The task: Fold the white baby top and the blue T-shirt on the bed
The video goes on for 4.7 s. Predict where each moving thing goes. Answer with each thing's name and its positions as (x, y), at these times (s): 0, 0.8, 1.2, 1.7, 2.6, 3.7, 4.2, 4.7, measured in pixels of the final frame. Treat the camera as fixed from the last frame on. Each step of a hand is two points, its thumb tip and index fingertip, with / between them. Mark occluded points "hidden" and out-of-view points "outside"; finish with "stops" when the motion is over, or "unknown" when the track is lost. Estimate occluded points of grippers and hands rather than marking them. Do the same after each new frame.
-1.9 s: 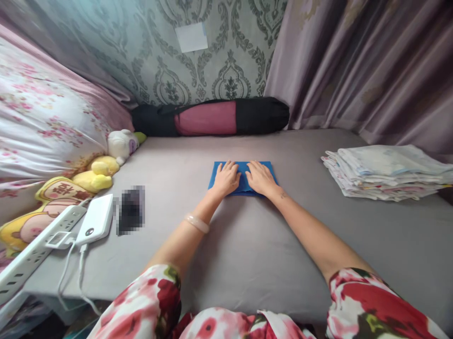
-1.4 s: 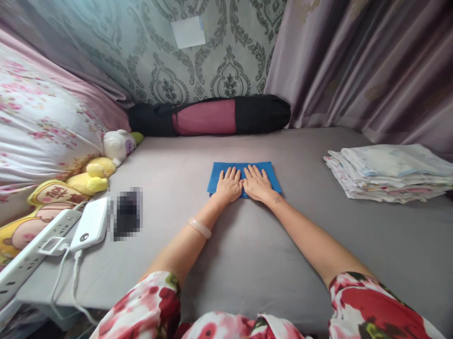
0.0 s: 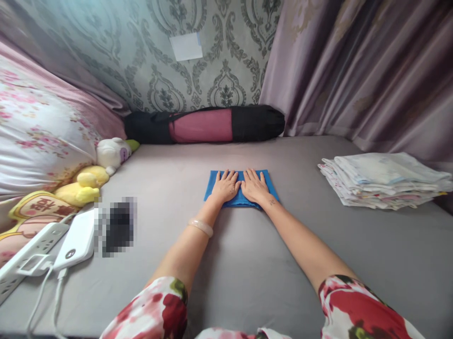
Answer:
left hand: (240, 182)/(239, 173) (228, 181)/(220, 172) (224, 178)/(218, 170) (220, 180)/(215, 173) (233, 185)/(225, 176) (195, 174)/(198, 171) (192, 174)/(196, 171) (191, 173)/(194, 171)
right hand: (244, 181)/(245, 172) (253, 180)/(257, 171) (257, 177)/(260, 170) (260, 179)/(263, 171) (252, 182)/(259, 172) (227, 184)/(234, 174) (223, 181)/(229, 171) (221, 182)/(227, 172)

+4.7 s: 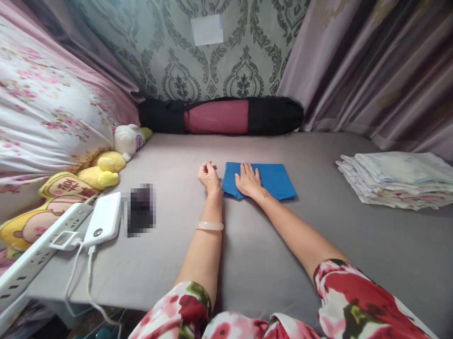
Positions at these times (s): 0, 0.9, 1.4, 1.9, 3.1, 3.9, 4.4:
left hand: (208, 164)/(211, 162) (204, 164)/(207, 162) (206, 164)/(208, 162) (227, 169)/(228, 162) (241, 176)/(243, 167) stops
right hand: (237, 174)/(243, 165) (224, 177)/(226, 165) (220, 179)/(222, 171) (235, 172)/(237, 164) (259, 169)/(264, 162) (270, 169)/(274, 162) (270, 172)/(276, 165)

